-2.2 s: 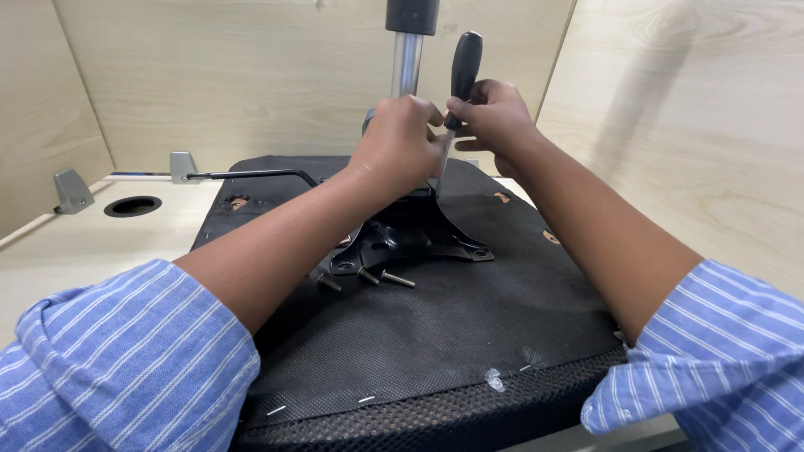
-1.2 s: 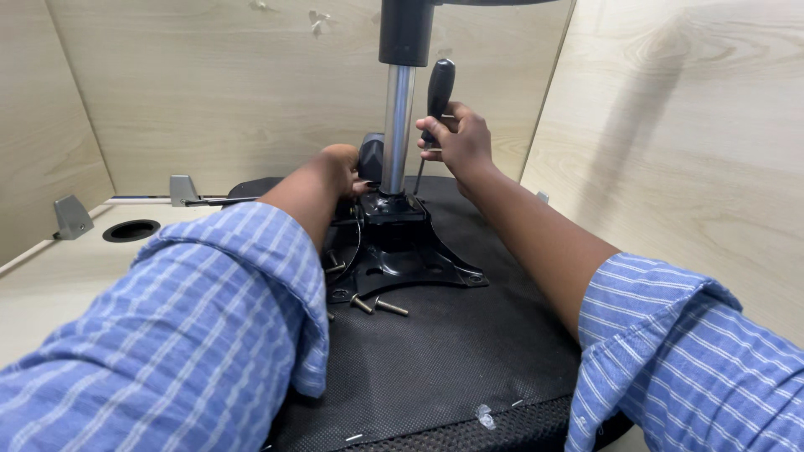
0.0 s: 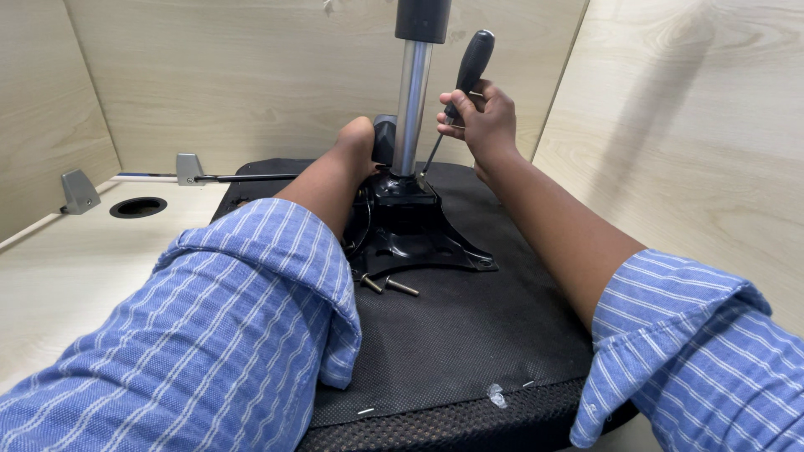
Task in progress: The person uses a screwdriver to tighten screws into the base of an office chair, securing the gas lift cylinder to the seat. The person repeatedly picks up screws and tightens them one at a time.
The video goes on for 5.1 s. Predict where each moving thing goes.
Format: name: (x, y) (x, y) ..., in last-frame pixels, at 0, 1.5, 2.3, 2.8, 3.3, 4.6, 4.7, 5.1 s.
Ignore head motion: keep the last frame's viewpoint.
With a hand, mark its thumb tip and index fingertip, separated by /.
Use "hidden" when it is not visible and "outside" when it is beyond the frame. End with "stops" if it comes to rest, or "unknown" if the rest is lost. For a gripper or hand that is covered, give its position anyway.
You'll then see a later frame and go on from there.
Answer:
black-handled screwdriver: (457, 100) (469, 124) (470, 123) (467, 126) (474, 121) (473, 119) (476, 121) (474, 126)
left hand: (387, 158)/(375, 153) (396, 83)/(388, 112) (429, 98)/(417, 110) (427, 94)/(415, 109) (428, 99)/(416, 109) (399, 237)/(382, 234) (387, 247)/(371, 242) (362, 262)/(360, 244)
right hand: (457, 92)/(457, 86) (468, 116)/(466, 114) (470, 116)/(470, 115) (467, 116)/(465, 117) (475, 106)/(473, 111) (482, 95)/(473, 107) (484, 97)/(475, 109) (476, 100)/(472, 112)

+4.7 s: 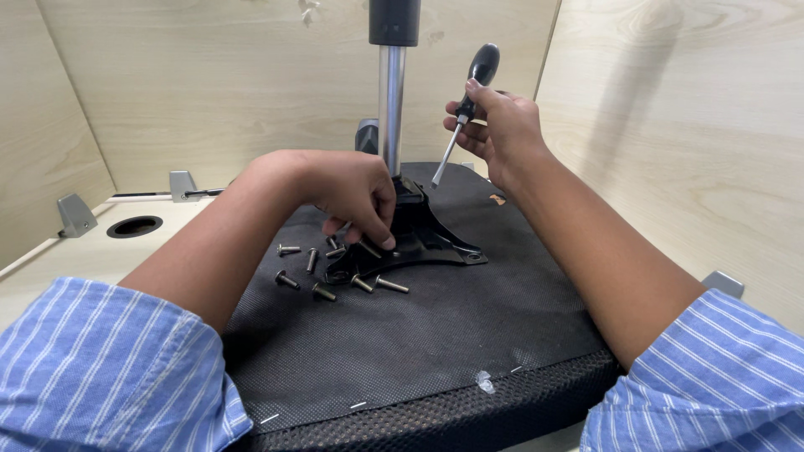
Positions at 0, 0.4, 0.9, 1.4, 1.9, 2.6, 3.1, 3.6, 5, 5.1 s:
black-handled screwdriver: (466, 109) (464, 114) (465, 113) (459, 141) (401, 181) (310, 86) (320, 100) (318, 96) (322, 105) (320, 106)
metal screw: (369, 249) (373, 252) (325, 234) stops
left hand: (382, 244)/(366, 240) (357, 262)/(355, 244) (302, 226)/(298, 224) (309, 195)/(291, 194) (323, 150)/(305, 191) (298, 64)/(305, 51) (316, 142)/(320, 112) (326, 144)/(329, 138) (342, 142)/(342, 124) (343, 140)/(347, 127)
right hand: (472, 83)/(465, 96) (462, 87)/(461, 100) (462, 90)/(466, 97) (444, 121)/(439, 139) (364, 173)/(375, 177) (297, 75)/(306, 66) (314, 98)/(324, 84) (313, 103)/(329, 94) (321, 120)/(337, 92) (321, 121)/(336, 93)

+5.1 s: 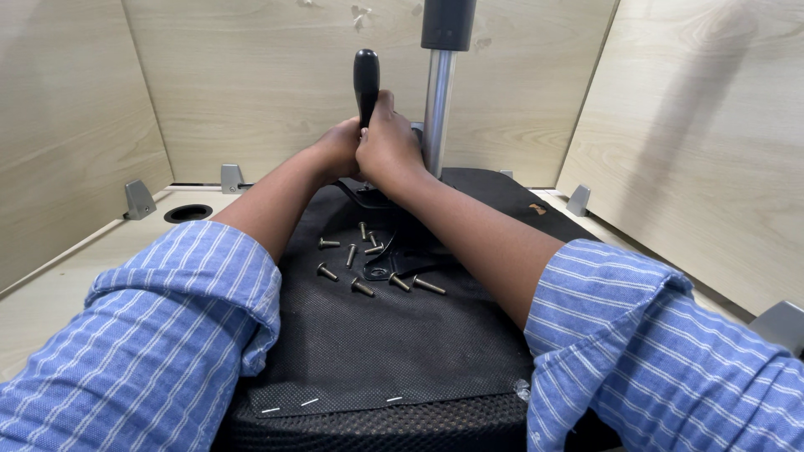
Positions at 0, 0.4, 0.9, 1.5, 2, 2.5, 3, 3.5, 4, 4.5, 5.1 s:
left hand: (383, 148)/(388, 136) (384, 150)/(387, 134) (381, 141)/(385, 135) (375, 154)/(381, 158) (368, 159)/(376, 157) (363, 158)/(373, 157) (376, 133)/(380, 119) (378, 131)/(374, 125) (380, 131)/(370, 121) (375, 122)/(363, 111) (380, 123)/(370, 104)
right hand: (366, 129)/(382, 104) (365, 125)/(381, 101) (363, 127)/(383, 100) (360, 91)/(393, 47) (360, 92)/(381, 56) (364, 94)/(387, 65) (371, 99)/(392, 69) (372, 66)/(381, 44) (358, 69)/(373, 45) (359, 62)/(371, 42) (363, 79)/(391, 57)

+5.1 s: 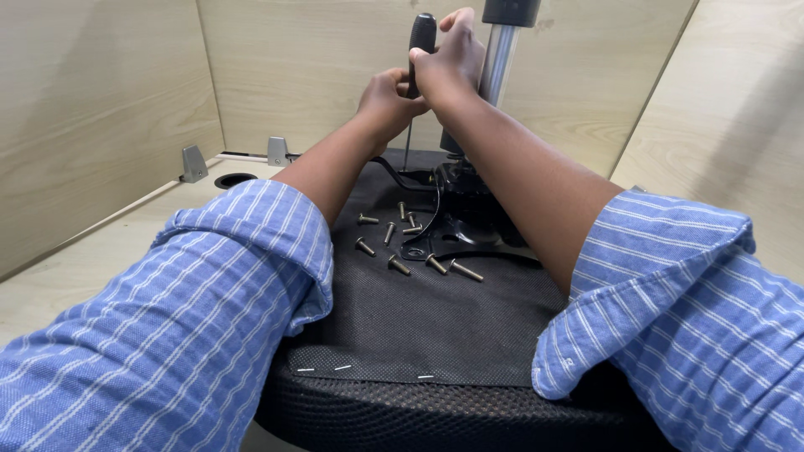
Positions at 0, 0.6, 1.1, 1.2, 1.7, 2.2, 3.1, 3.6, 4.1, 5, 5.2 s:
left hand: (431, 101)/(421, 82) (423, 95)/(423, 86) (421, 88)/(423, 84) (421, 88)/(422, 82) (420, 89)/(424, 82) (418, 85)/(424, 76) (416, 84)/(428, 70) (411, 87)/(424, 66) (415, 87)/(420, 68) (426, 96)/(419, 88) (423, 99)/(418, 89)
right hand: (418, 55)/(448, 32) (411, 57)/(432, 34) (409, 52)/(430, 31) (409, 53)/(430, 32) (407, 54)/(434, 35) (401, 51)/(431, 36) (401, 52)/(437, 40) (396, 51)/(435, 43) (406, 46)/(431, 36) (409, 56)/(434, 23) (408, 56)/(436, 26)

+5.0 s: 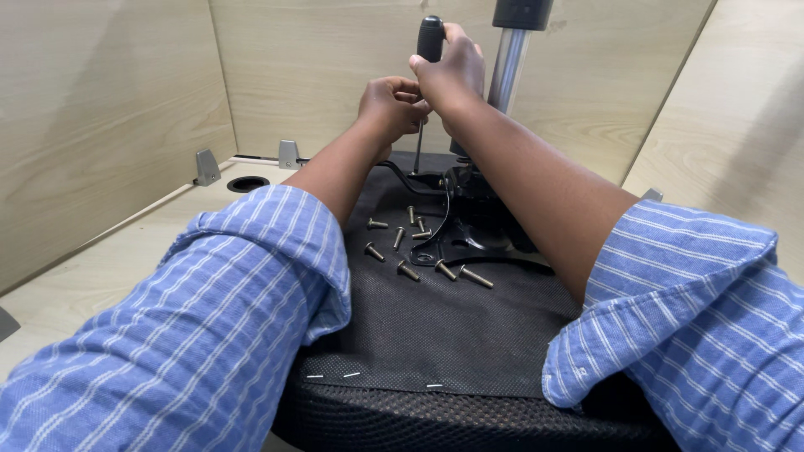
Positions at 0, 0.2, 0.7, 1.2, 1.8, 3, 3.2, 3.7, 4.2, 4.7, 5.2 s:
right hand: (416, 62)/(441, 29) (415, 62)/(442, 32) (407, 61)/(435, 47) (424, 58)/(442, 35) (407, 58)/(441, 23) (412, 61)/(436, 44) (412, 59)/(443, 34) (413, 61)/(436, 35) (422, 60)/(443, 37) stops

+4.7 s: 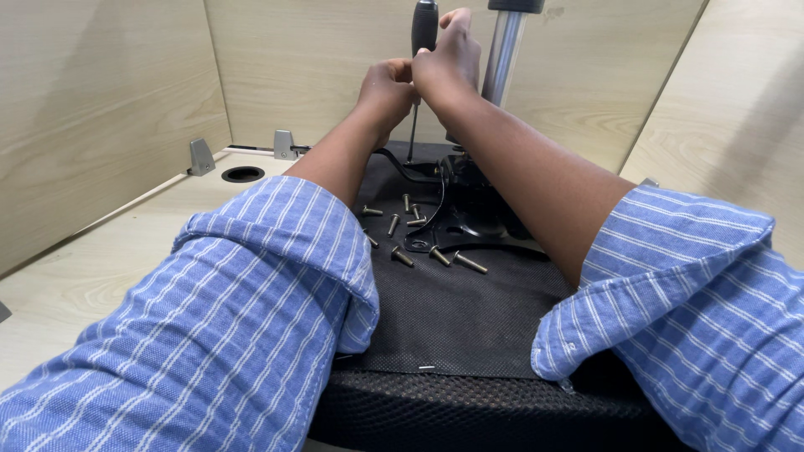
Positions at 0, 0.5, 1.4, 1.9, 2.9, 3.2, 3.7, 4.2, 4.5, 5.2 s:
left hand: (425, 86)/(430, 73) (429, 77)/(426, 68) (425, 86)/(413, 74) (426, 87)/(417, 72) (422, 81)/(416, 70) (424, 80)/(420, 72) stops
right hand: (425, 52)/(448, 25) (424, 48)/(447, 24) (405, 47)/(436, 13) (407, 46)/(440, 19) (416, 56)/(437, 34) stops

